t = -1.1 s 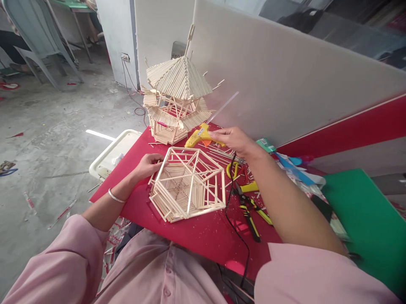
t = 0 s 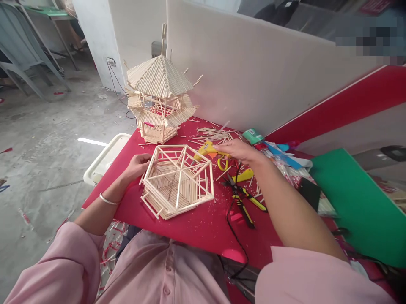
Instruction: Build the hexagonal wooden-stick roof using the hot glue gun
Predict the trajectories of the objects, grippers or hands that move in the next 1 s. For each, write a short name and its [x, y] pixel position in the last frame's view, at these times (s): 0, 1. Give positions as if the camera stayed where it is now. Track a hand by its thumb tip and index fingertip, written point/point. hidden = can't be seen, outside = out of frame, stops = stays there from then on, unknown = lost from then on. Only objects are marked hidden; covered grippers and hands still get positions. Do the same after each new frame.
yellow hot glue gun: [207, 149] [223, 155]
hexagonal wooden-stick frame: [177, 180] [175, 188]
left hand: [163, 162]/[153, 166] [141, 191]/[141, 187]
right hand: [209, 148]/[214, 154] [222, 155]/[225, 160]

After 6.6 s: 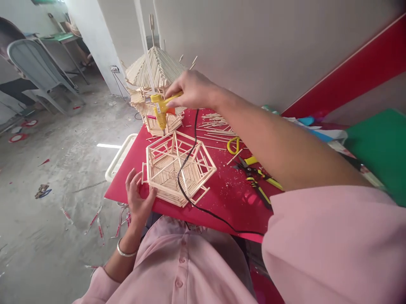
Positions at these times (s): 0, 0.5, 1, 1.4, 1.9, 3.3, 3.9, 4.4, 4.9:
yellow hot glue gun: hidden [218, 93] [212, 139] [206, 135] [211, 146] [229, 147] [207, 137] [199, 121] [208, 120]
hexagonal wooden-stick frame: [178, 168] [171, 171] [171, 171] [170, 170] [172, 169] [175, 168] stops
left hand: [154, 186]/[142, 173] [149, 175]/[143, 167] [150, 196]/[147, 188] [161, 194]/[161, 189] [150, 179]/[151, 179] [152, 185]/[144, 170] [148, 189]/[141, 182] [162, 189]/[151, 174] [152, 178]/[143, 166]

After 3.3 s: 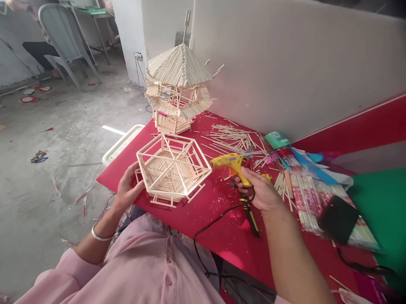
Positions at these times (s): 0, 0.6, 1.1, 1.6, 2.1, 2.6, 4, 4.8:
yellow hot glue gun: [231, 162] [212, 147] [208, 129] [217, 131] [236, 158] [246, 161] [224, 189] [216, 193]
hexagonal wooden-stick frame: [172, 169] [172, 168] [173, 168] [171, 166] [169, 164] [170, 162] [167, 158] [161, 152]
left hand: [146, 180]/[141, 163] [141, 183]/[135, 174] [154, 187]/[147, 169] [147, 173]/[141, 158] [146, 178]/[135, 162] [138, 166]/[131, 157] [157, 182]/[150, 177] [143, 170]/[145, 163]
right hand: [240, 170]/[236, 172] [215, 151]/[213, 154] [215, 142]/[214, 133] [225, 146]/[224, 135] [242, 174]/[236, 165] [252, 178]/[243, 172] [231, 204]/[217, 197] [221, 209]/[216, 199]

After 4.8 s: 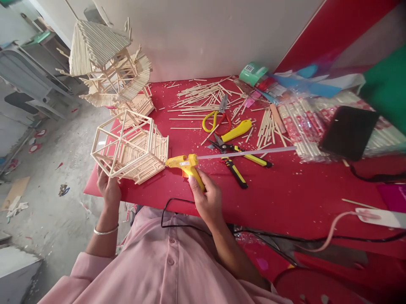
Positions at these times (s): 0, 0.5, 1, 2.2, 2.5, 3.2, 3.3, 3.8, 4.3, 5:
yellow hot glue gun: [186, 164] [180, 170] [179, 175] [169, 190] [199, 168] [182, 172] [186, 168] [192, 156] [182, 151] [187, 148]
hexagonal wooden-stick frame: [131, 147] [132, 148] [135, 147] [142, 148] [140, 148] [138, 148] [139, 148] [138, 148] [140, 149] [135, 149]
left hand: [116, 170]/[116, 162] [109, 166]/[111, 161] [128, 183]/[119, 176] [134, 180]/[135, 176] [129, 177]/[130, 175] [136, 182]/[121, 169] [137, 179]/[124, 167] [129, 175]/[125, 167] [123, 168]/[125, 167] [112, 178]/[102, 168]
right hand: [192, 178]/[190, 169] [186, 183]/[187, 176] [184, 188]/[185, 181] [172, 200]/[172, 189] [200, 186]/[204, 175] [183, 184]/[188, 179] [187, 181]/[195, 175] [193, 167]/[198, 162] [184, 162]/[189, 157] [182, 159]/[192, 154]

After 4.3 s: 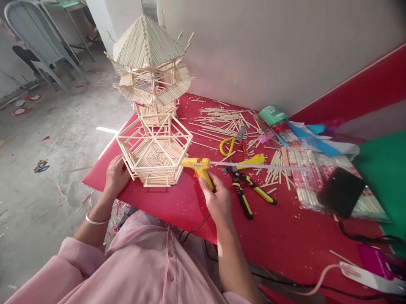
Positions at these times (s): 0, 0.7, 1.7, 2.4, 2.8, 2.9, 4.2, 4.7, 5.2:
yellow hot glue gun: [199, 166] [205, 166] [205, 137] [215, 142] [205, 155] [212, 156] [211, 150] [212, 158] [209, 158]
hexagonal wooden-stick frame: [154, 151] [156, 152] [159, 152] [163, 153] [157, 155] [157, 155] [161, 151] [160, 155] [159, 155]
left hand: [132, 165]/[133, 165] [124, 175]/[117, 162] [151, 175]/[157, 167] [131, 164]/[134, 156] [142, 183]/[117, 162] [148, 187]/[113, 165] [142, 171]/[130, 154] [133, 170]/[127, 155] [136, 170]/[128, 155]
right hand: [201, 179]/[202, 173] [201, 176]/[207, 172] [204, 145]/[207, 142] [212, 152]/[215, 148] [211, 166]/[209, 159] [217, 168]/[214, 159] [210, 157]/[214, 159] [209, 163]/[217, 165] [208, 164]/[217, 166]

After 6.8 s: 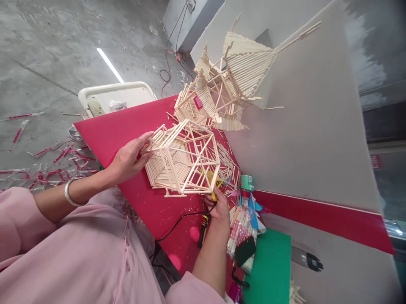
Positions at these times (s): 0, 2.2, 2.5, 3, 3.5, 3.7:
yellow hot glue gun: [213, 181] [216, 183] [217, 173] [212, 170] [215, 166] [216, 165]
hexagonal wooden-stick frame: [181, 159] [168, 142] [171, 150] [186, 160] stops
left hand: [149, 152]/[151, 133] [156, 141]/[152, 130] [158, 146]/[154, 139] [157, 147]/[160, 149] [157, 149]/[159, 151] [157, 149]/[159, 152]
right hand: [212, 185]/[212, 187] [216, 186]/[210, 187] [216, 177]/[205, 178] [212, 167]/[211, 172] unknown

